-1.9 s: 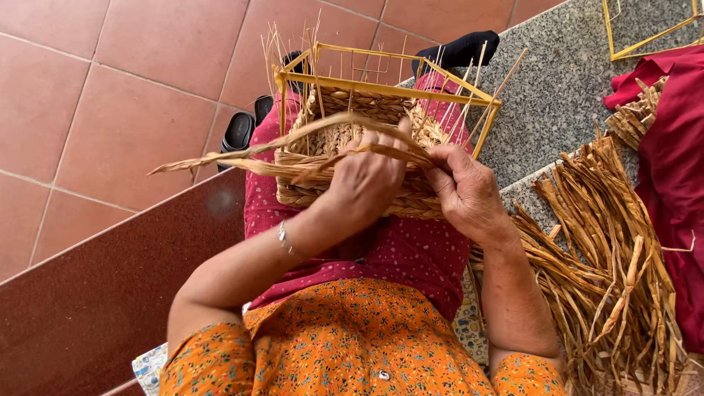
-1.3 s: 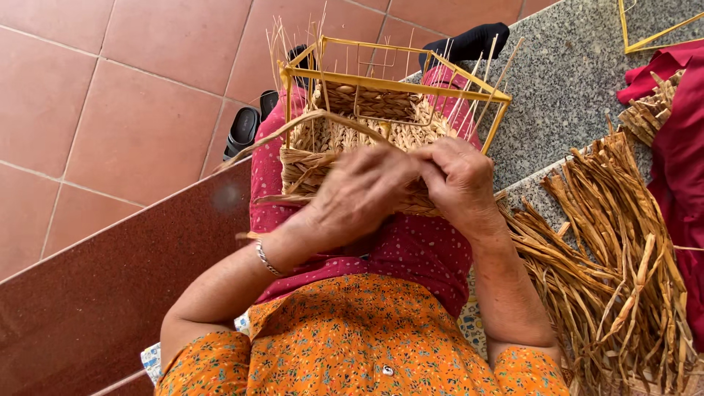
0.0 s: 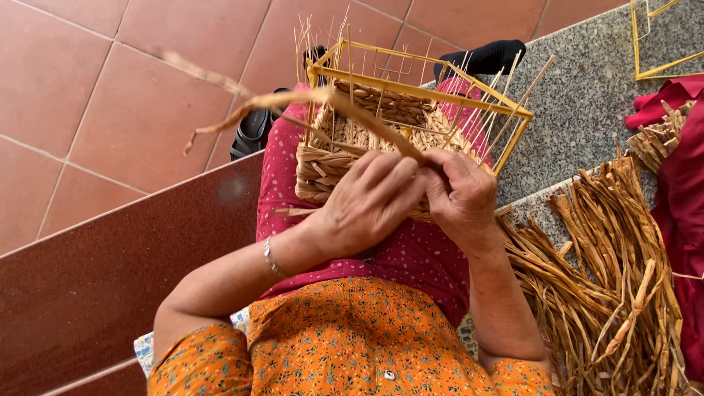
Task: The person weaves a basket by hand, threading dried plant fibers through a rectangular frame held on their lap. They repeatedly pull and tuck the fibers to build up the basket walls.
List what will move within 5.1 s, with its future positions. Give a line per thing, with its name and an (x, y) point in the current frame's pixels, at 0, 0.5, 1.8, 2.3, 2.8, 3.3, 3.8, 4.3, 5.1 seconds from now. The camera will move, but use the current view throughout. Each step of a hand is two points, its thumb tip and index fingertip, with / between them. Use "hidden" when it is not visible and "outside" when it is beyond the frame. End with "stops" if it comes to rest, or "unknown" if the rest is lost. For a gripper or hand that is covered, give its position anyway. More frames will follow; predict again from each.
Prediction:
woven basket with yellow wire frame: (405, 132) (398, 130) (407, 133) (400, 132) (404, 124) (408, 124) (414, 122) (423, 122) (422, 122)
left hand: (400, 183)/(415, 163) (393, 150)/(395, 142) (337, 152)/(348, 148) (283, 122)/(293, 135) (230, 99)/(253, 122) (147, 109)/(188, 107) (358, 219)/(331, 162) (340, 178)/(348, 163) (369, 139)/(365, 112)
right hand: (419, 162)/(424, 149) (392, 162)/(408, 158) (449, 153)/(446, 145) (516, 150)/(518, 138) (470, 199)/(481, 188) (419, 172)/(422, 161) (411, 155)/(412, 148) (413, 182)/(406, 152) (406, 161)/(403, 153)

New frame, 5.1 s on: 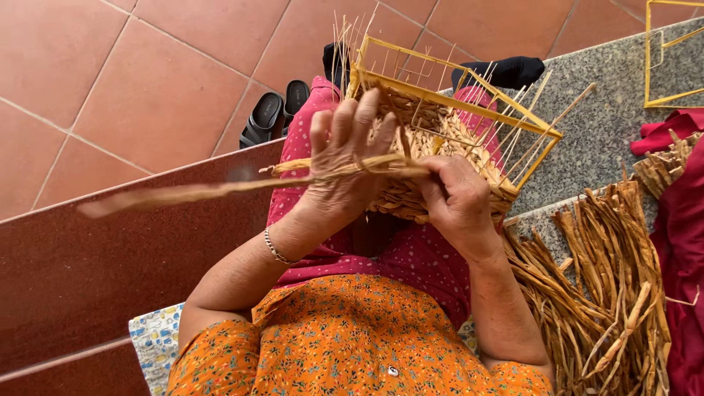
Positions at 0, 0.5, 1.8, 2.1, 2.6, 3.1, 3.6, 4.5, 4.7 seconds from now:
left hand: (387, 145)/(387, 117) (412, 146)/(398, 148) (370, 197)/(372, 173) (362, 191)/(364, 171) (399, 137)/(395, 115) (369, 195)/(379, 162) (349, 167)/(331, 144) (369, 202)/(373, 183) (387, 159)/(375, 142)
right hand: (421, 171)/(420, 162) (428, 170)/(427, 157) (417, 148)/(421, 144) (408, 178)/(408, 155) (414, 161)/(414, 156) (397, 163)/(392, 158) (395, 145)/(410, 132) (393, 165)/(398, 155) (395, 166)/(397, 156)

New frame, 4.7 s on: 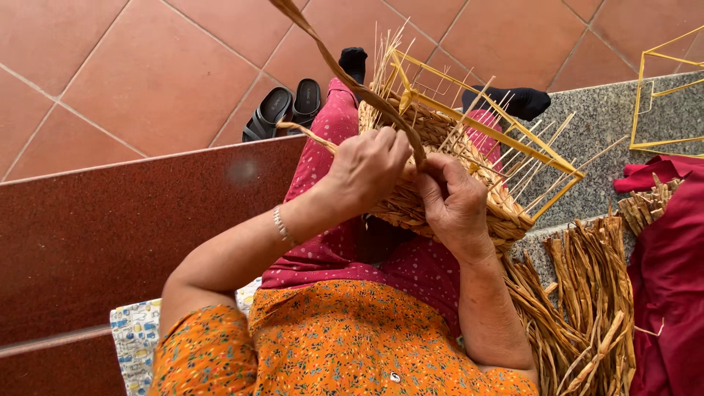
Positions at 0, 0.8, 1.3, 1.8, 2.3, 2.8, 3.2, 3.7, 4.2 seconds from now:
woven basket with yellow wire frame: (456, 152) (470, 157) (466, 166) (448, 155) (502, 155) (502, 155) (496, 148) (498, 132) (507, 129)
long dried fiber strands: hidden hidden hidden (520, 320) (550, 314) (426, 230) (248, 140) (344, 147) (362, 158)
left hand: (404, 162)/(396, 144) (395, 179)/(396, 141) (377, 148)/(362, 146) (365, 153)/(356, 152) (449, 242)/(464, 234) (382, 169)/(401, 180) unknown
right hand: (418, 170)/(421, 161) (413, 174)/(413, 165) (486, 225)/(492, 225) (482, 271)/(486, 268) (511, 268)/(510, 266) (442, 260)/(431, 246) (451, 192)/(455, 181) (446, 179)/(453, 178) (454, 154)/(469, 144)

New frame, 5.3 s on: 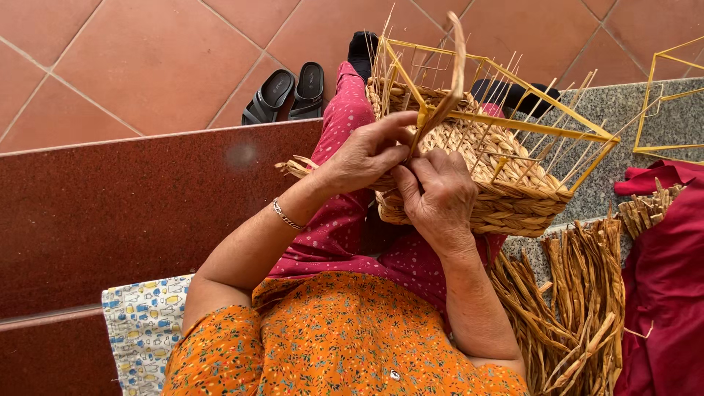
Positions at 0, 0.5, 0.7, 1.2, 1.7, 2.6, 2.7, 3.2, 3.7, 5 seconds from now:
woven basket with yellow wire frame: (482, 141) (486, 146) (482, 148) (477, 149) (478, 147) (475, 143) (472, 146) (486, 139) (436, 133) (427, 145)
long dried fiber strands: (313, 168) (366, 186) (361, 184) (348, 185) (342, 188) (305, 174) (320, 162) (373, 150) (354, 163) hidden
left hand: (404, 151)/(415, 118) (339, 128)/(350, 142) (332, 136)/(327, 140) (273, 119)/(294, 129) (379, 191)/(374, 181) (377, 189)/(371, 188) (370, 162)/(366, 157) (343, 149)/(341, 128) (307, 89)/(272, 54) (453, 209)/(465, 198)
right hand: (397, 169)/(410, 167) (410, 152)/(420, 153) (413, 150)/(422, 152) (413, 152)/(421, 147) (411, 153)/(419, 144) (402, 164)/(405, 157) (405, 163)/(404, 155) (428, 142)/(426, 139) (573, 164)/(571, 152) (509, 206)/(510, 187)

